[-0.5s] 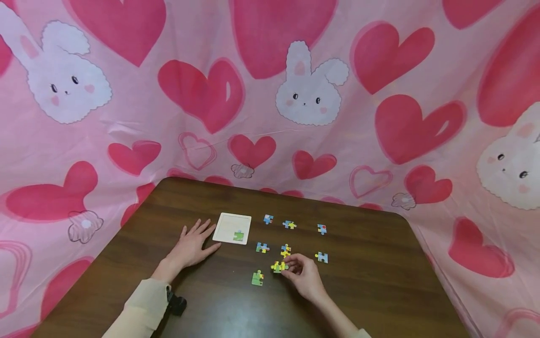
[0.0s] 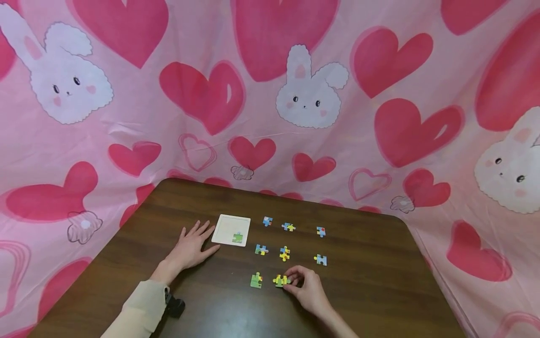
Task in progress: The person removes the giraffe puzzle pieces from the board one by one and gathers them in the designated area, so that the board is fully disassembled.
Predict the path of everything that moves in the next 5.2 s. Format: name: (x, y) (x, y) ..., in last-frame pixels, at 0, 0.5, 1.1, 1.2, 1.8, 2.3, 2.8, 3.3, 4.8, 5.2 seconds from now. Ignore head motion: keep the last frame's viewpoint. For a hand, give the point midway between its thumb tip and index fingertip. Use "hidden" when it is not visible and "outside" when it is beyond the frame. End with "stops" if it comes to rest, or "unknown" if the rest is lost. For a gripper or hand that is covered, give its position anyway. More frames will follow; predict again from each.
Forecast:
green corner puzzle piece: (237, 238) (237, 238) (237, 238) (237, 238) (237, 238) (239, 238) (239, 239) (239, 237) (276, 251) (304, 269)
right hand: (283, 287) (281, 289) (259, 252) (254, 248) (237, 239) (236, 241) (234, 242) (234, 241) (274, 255) (301, 272)

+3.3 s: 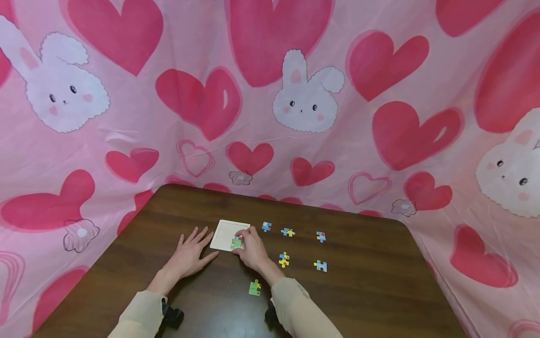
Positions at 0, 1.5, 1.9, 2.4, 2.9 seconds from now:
green corner puzzle piece: (237, 242) (274, 257) (302, 275) (320, 288) (322, 292)
right hand: (232, 247) (272, 261) (300, 279) (318, 291) (320, 296)

